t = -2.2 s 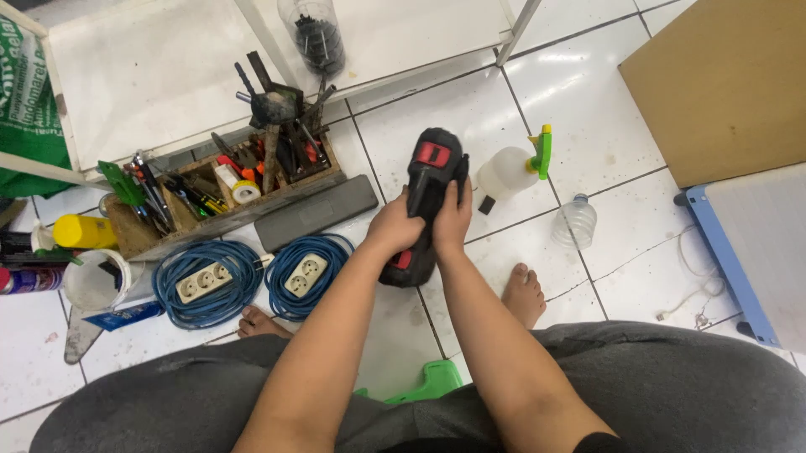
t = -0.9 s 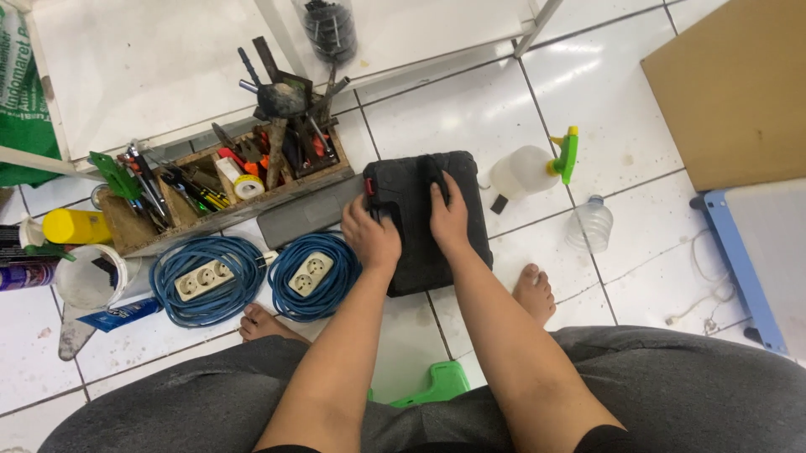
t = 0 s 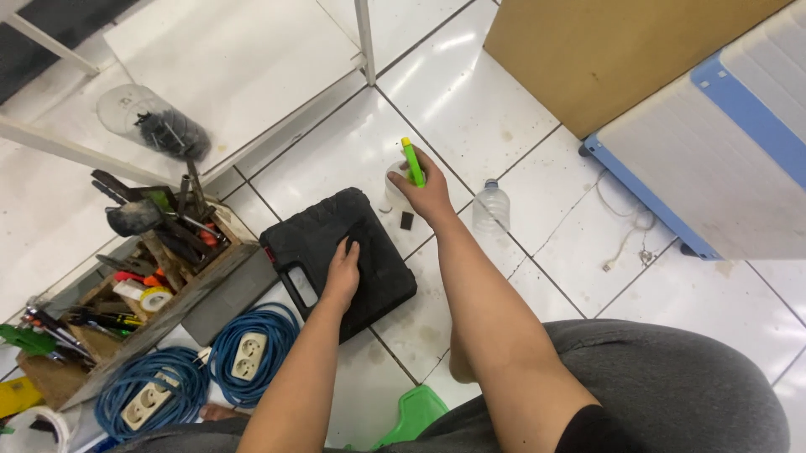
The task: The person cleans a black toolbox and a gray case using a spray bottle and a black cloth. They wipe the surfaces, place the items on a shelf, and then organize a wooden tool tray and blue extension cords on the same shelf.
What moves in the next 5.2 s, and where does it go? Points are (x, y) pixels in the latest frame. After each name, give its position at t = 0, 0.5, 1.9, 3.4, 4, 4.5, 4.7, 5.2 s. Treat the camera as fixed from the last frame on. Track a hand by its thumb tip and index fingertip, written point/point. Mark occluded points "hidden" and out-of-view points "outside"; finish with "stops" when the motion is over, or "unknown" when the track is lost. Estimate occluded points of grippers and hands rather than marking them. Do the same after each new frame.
spray bottle with green trigger: (404, 180) (398, 216) (433, 251) (425, 243) (417, 197) stops
black cloth: (358, 245) (332, 255) (311, 278) (313, 252) (344, 255) (354, 266) (345, 266) (334, 222)
left hand: (353, 241)/(349, 237) (316, 249)/(317, 245) (293, 261)/(310, 258) (290, 247)/(296, 244) (341, 245)/(335, 237) (344, 245)/(328, 240) (287, 264)/(267, 272) (302, 290)/(287, 279)
right hand: (388, 178)/(409, 150) (371, 198)/(374, 185) (403, 258)/(403, 248) (397, 232)/(395, 221) (401, 176)/(421, 157) (363, 253)/(376, 242) (350, 255)/(355, 227) (321, 225)/(326, 199)

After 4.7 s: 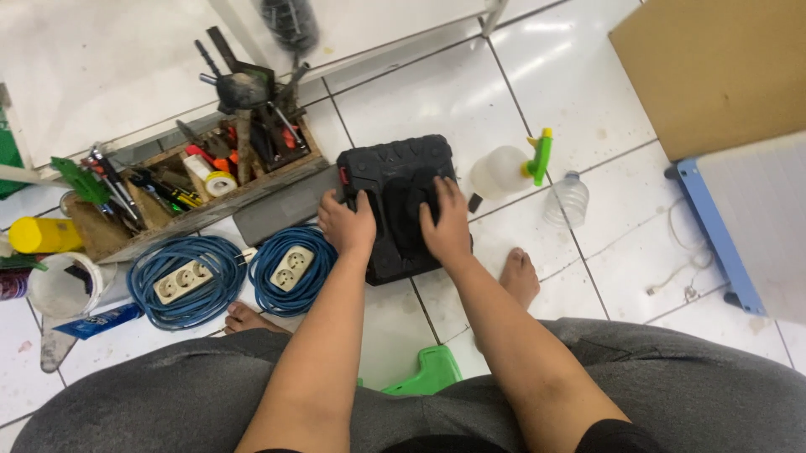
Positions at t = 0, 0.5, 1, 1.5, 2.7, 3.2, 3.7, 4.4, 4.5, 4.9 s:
black cloth: (416, 211) (413, 165) (410, 152) (356, 164) (434, 165) (434, 208) (397, 244) (441, 219) (455, 200) (369, 211)
left hand: (360, 192)/(334, 194) (365, 222)/(348, 208) (355, 216)/(340, 205) (355, 221)/(342, 207) (356, 222)/(338, 207) (360, 222)/(340, 204) (363, 221)/(344, 205) (368, 222)/(346, 203) (370, 222)/(346, 205) (373, 219)/(354, 205)
right hand: (425, 203)/(436, 176) (400, 164)/(412, 140) (412, 164)/(405, 136) (363, 182)/(344, 160) (430, 192)/(429, 166) (438, 235)/(425, 211) (410, 268)/(393, 252) (450, 241)/(437, 222) (457, 226)/(451, 205) (378, 237)/(369, 220)

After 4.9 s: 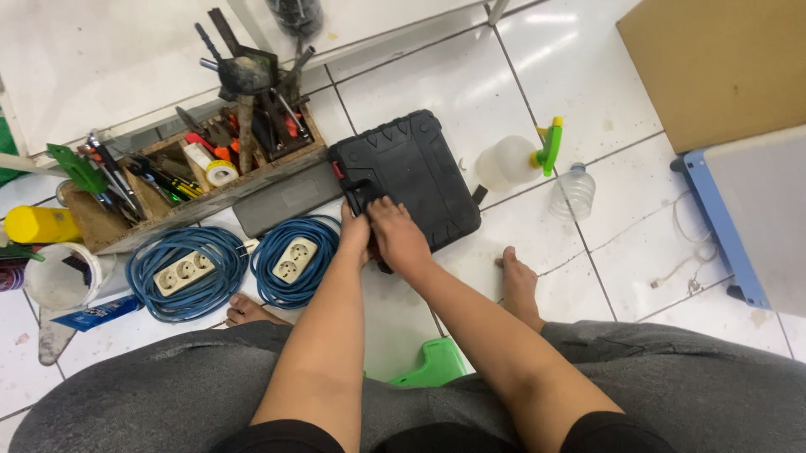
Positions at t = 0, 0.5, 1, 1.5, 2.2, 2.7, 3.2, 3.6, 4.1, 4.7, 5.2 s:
black toolbox with red latches: (405, 189) (406, 188) (404, 185) (404, 185) (404, 185) (404, 185) (404, 185) (403, 177) (400, 169) stops
black cloth: (369, 199) (409, 177) (388, 198) (361, 201) (363, 206) (384, 197) (416, 163) (418, 155) (372, 127) (396, 208) (393, 224)
left hand: (374, 206)/(354, 193) (371, 203)/(356, 195) (385, 198)/(375, 192) (342, 195)/(326, 190) (367, 218)/(356, 218) (392, 205)/(380, 189) (373, 167)/(350, 160) (367, 199)/(361, 197) (366, 195)/(362, 196) (377, 190)/(356, 191) (373, 195)/(361, 188)
right hand: (379, 225)/(369, 208) (412, 174)/(417, 159) (393, 177)/(398, 180) (377, 207)/(392, 176) (380, 227)/(402, 193) (406, 203)/(415, 177) (418, 163)/(441, 163) (405, 178)/(411, 144) (368, 142)/(365, 124) (403, 222)/(396, 203) (404, 242)/(397, 221)

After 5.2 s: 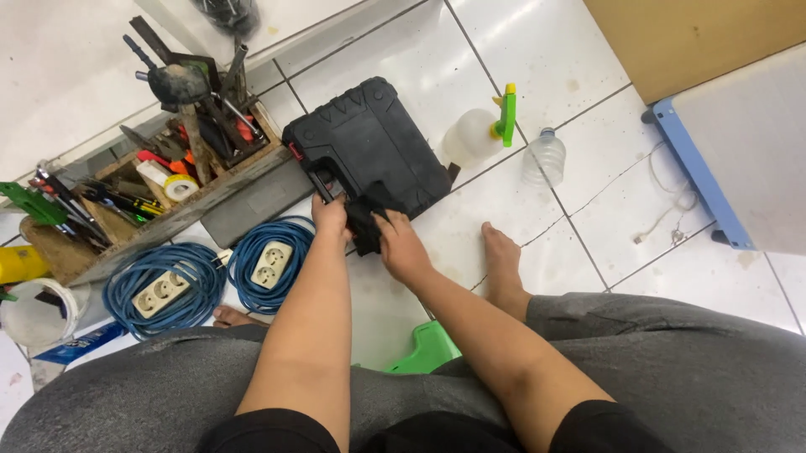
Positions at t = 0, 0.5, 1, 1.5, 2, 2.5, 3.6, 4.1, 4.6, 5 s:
black cloth: (369, 216) (380, 209) (381, 166) (356, 173) (311, 124) (255, 120) (256, 58) (272, 143) (238, 91) (207, 75)
left hand: (344, 190)/(332, 184) (343, 191)/(331, 185) (335, 198)/(318, 196) (305, 157)/(319, 160) (260, 61)/(251, 67) (248, 88)/(254, 40) (129, 45)/(139, 33) (181, 102)/(176, 94) (52, 44)/(67, 48) (74, 93)/(64, 65)
right hand: (383, 233)/(373, 213) (381, 229)/(367, 214) (393, 178)/(385, 158) (349, 158)/(374, 150) (300, 125)/(336, 82) (267, 173)/(266, 119) (307, 29)/outside (327, 129)/(350, 45) (342, 27)/outside outside

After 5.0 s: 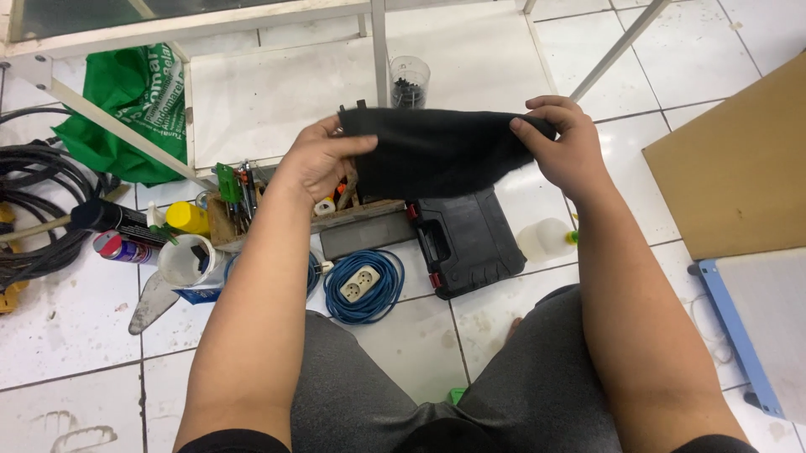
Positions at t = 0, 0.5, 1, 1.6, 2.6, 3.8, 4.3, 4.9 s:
black cloth: (437, 151) (446, 144) (447, 148) (440, 159) (461, 170) (478, 232) (431, 206) (432, 198)
left hand: (374, 141)/(364, 125) (362, 137)/(350, 135) (373, 125)/(371, 118) (364, 119)/(364, 137) (428, 161)/(411, 157) (470, 283)/(429, 264) (468, 277)/(428, 261) (467, 275)/(426, 259)
right hand: (511, 122)/(520, 124) (514, 124)/(520, 124) (526, 98)/(534, 112) (505, 112)/(501, 126) (477, 143)/(461, 121) (447, 241)/(459, 218) (411, 231)/(403, 210) (420, 218)/(417, 196)

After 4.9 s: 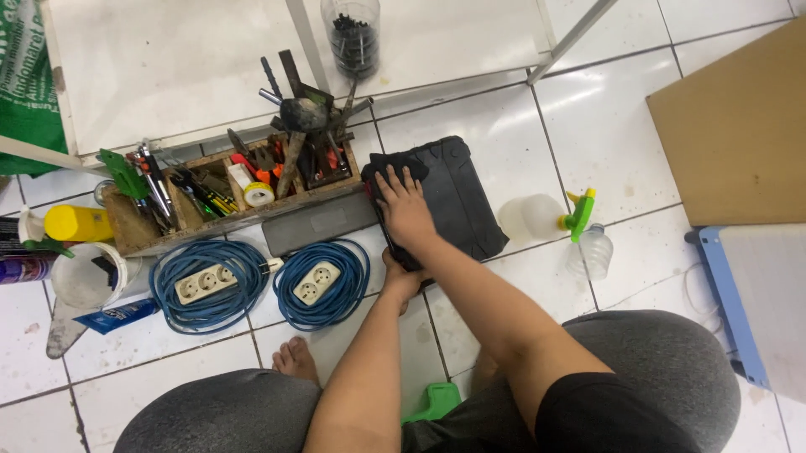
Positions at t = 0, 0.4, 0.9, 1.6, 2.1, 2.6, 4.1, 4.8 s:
black toolbox with red latches: (436, 209) (431, 209) (431, 209) (419, 213) (428, 199) (439, 237) (424, 252) (424, 252)
black cloth: (394, 175) (449, 188) (478, 237) (485, 239) (429, 269) (479, 266) (464, 294) (441, 213)
left hand: (439, 270)/(392, 248) (433, 267)/(391, 247) (423, 259)/(390, 241) (420, 259)/(390, 229) (435, 263)/(406, 215) (439, 299)/(445, 272) (405, 323)/(427, 303) (411, 315)/(425, 296)
right hand: (381, 201)/(376, 173) (431, 205)/(437, 183) (456, 248)/(465, 226) (476, 248)/(487, 236) (429, 245)/(427, 246) (480, 238)/(467, 241) (457, 273)/(464, 275) (432, 219)/(433, 223)

